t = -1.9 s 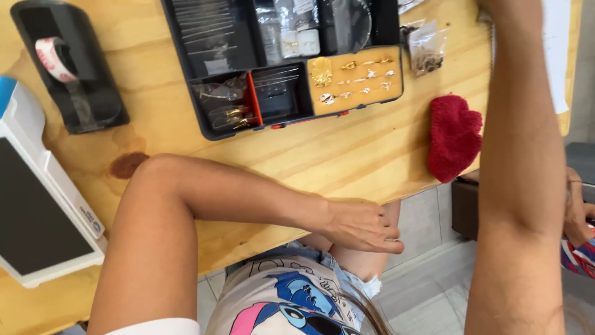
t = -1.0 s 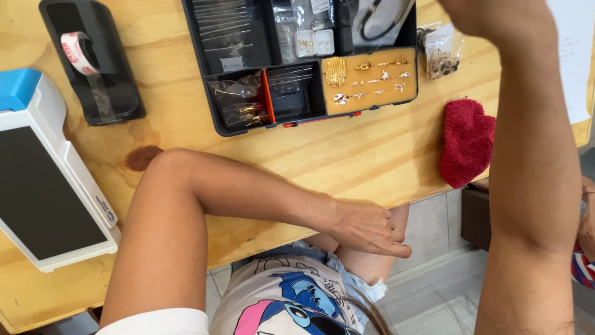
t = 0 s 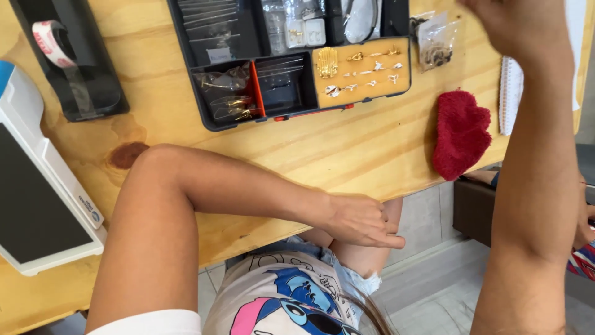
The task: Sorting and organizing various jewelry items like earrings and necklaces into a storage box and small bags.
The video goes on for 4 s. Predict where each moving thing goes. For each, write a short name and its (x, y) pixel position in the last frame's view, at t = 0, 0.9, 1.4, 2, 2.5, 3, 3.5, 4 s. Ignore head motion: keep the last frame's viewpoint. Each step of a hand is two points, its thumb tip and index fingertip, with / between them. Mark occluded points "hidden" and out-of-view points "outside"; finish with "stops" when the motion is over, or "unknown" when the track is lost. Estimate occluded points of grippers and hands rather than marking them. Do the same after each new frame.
clear bag of small brownish jewelry: (434, 45) hidden hidden (364, 21) hidden hidden hidden hidden
white printed card with gold earrings: hidden (433, 38) (435, 36) (438, 33) (364, 20) stops
small bag of dark rings: (416, 28) (416, 28) (416, 28) (416, 28) (416, 28) (416, 28) (425, 32) (378, 21)

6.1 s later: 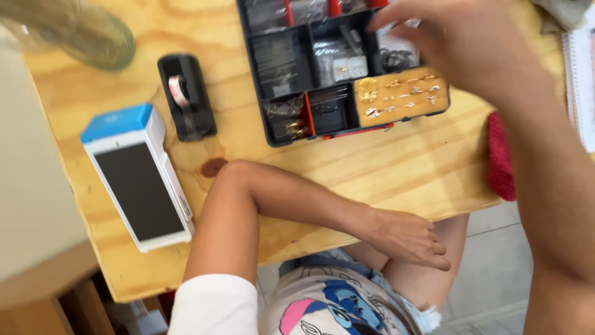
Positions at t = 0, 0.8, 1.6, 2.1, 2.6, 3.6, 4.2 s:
small clear bag with white label: (352, 45) (355, 52) (356, 63) (418, 75) (499, 90) (439, 138) (439, 149)
small white square earring holder: (357, 67) (357, 67) (357, 67) (415, 84) (492, 106) (437, 137) (444, 151)
small gold earring: hidden hidden hidden hidden (499, 99) (443, 139) (448, 152)
left hand: (431, 249)/(440, 260) (432, 250)/(440, 261) (431, 250)/(441, 261) (430, 245)/(438, 259) (440, 247)/(449, 249) (439, 123)/(436, 120) (428, 131)/(428, 138)
right hand: (390, 24)/(379, 24) (363, 40)/(363, 42) outside (360, 76)/(359, 64) (495, 113)/(505, 100) (453, 150)/(462, 137) (477, 160)/(484, 148)

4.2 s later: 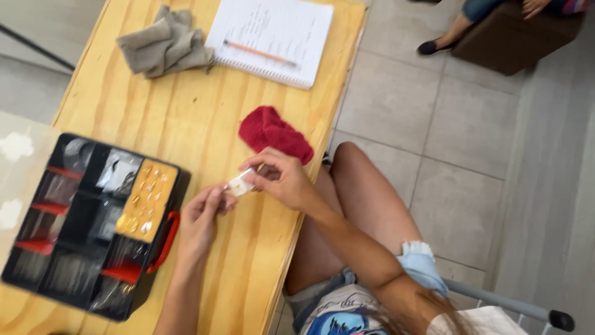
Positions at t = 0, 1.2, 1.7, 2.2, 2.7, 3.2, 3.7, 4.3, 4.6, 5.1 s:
small clear bag with white label: (245, 180) (229, 180) (232, 170) stops
small white square earring holder: (239, 185) (192, 197) (182, 199) (211, 228) (207, 237) (194, 242) hidden hidden hidden (225, 214)
red fluffy cloth: (274, 134) (274, 134) (266, 130) (245, 220) (257, 203) (268, 205) (262, 203) (272, 202) (252, 228) (235, 232)
small gold earring: (238, 186) (193, 198) (182, 198) hidden hidden hidden hidden hidden hidden (234, 203)
left hand: (217, 189)/(229, 186) (186, 200)/(180, 180) (196, 206)/(179, 184) (224, 216)/(202, 203) (204, 229)/(211, 207) (181, 224)/(192, 206) (192, 246)/(204, 236) (179, 248)/(196, 229) (187, 235)/(193, 219) (231, 189)/(216, 197)
right hand: (245, 177)/(243, 165) (229, 174)/(218, 153) (279, 146)/(267, 138) (258, 221)/(254, 210) (254, 192)/(227, 196) (268, 190)/(237, 165) (243, 198)/(262, 193) (259, 185)/(257, 172) (226, 201)/(220, 188) (222, 220)/(209, 190)

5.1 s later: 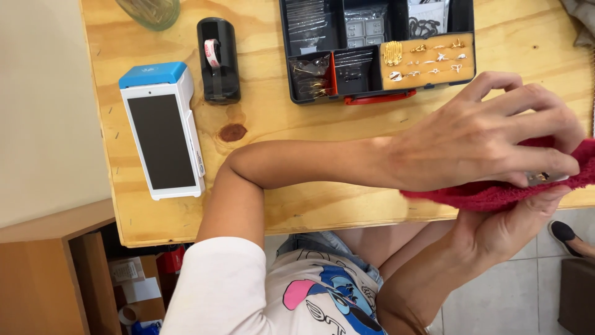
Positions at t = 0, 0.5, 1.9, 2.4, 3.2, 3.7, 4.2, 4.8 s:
small white square earring holder: (545, 177) (562, 137) (524, 144) hidden hidden (529, 162) stops
red fluffy cloth: (502, 189) (524, 196) (544, 156) stops
small gold earring: (543, 176) (560, 137) (529, 145) (537, 170) (549, 206) (533, 222) (515, 239) (524, 221)
left hand: (546, 162)/(569, 161) (550, 158)/(592, 129) (528, 155)/(545, 135) (423, 150)/(442, 138) (527, 199)/(559, 176) (558, 236)/(562, 232) (539, 249)/(540, 236) (550, 239)/(548, 228)
right hand: (559, 184)/(555, 145) outside/(594, 153) (551, 154)/(561, 157) (449, 147)/(457, 150) (549, 207)/(560, 221) (513, 220)/(520, 206) (493, 223)/(504, 231) (523, 219)/(502, 200)

